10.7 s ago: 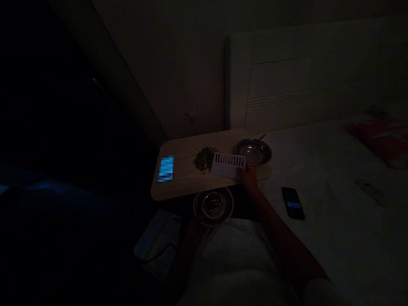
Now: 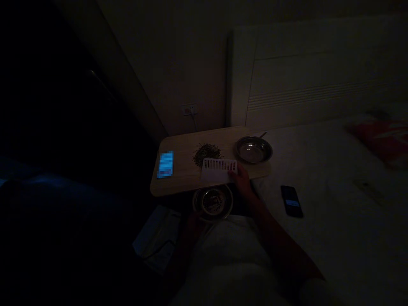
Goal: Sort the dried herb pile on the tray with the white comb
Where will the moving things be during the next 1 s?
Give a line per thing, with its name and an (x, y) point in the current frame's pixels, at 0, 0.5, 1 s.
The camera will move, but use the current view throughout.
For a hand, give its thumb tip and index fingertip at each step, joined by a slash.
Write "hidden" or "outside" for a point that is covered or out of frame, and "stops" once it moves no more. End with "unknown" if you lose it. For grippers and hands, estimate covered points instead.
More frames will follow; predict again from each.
white slotted plastic comb: (219, 170) (225, 160) (231, 154)
right hand: (230, 171)/(230, 166) (235, 165)/(234, 160) (239, 160)/(239, 155)

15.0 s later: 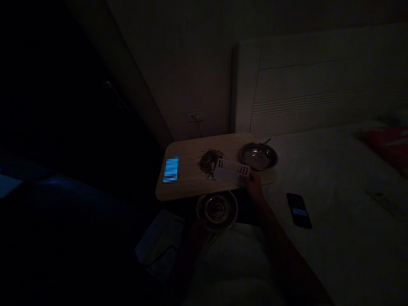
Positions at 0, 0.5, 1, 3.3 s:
white slotted plastic comb: (231, 172) (226, 171) (227, 175) (223, 186)
right hand: (241, 176)/(240, 170) (235, 173)/(234, 168) (237, 175)/(235, 171) (235, 185)/(233, 182)

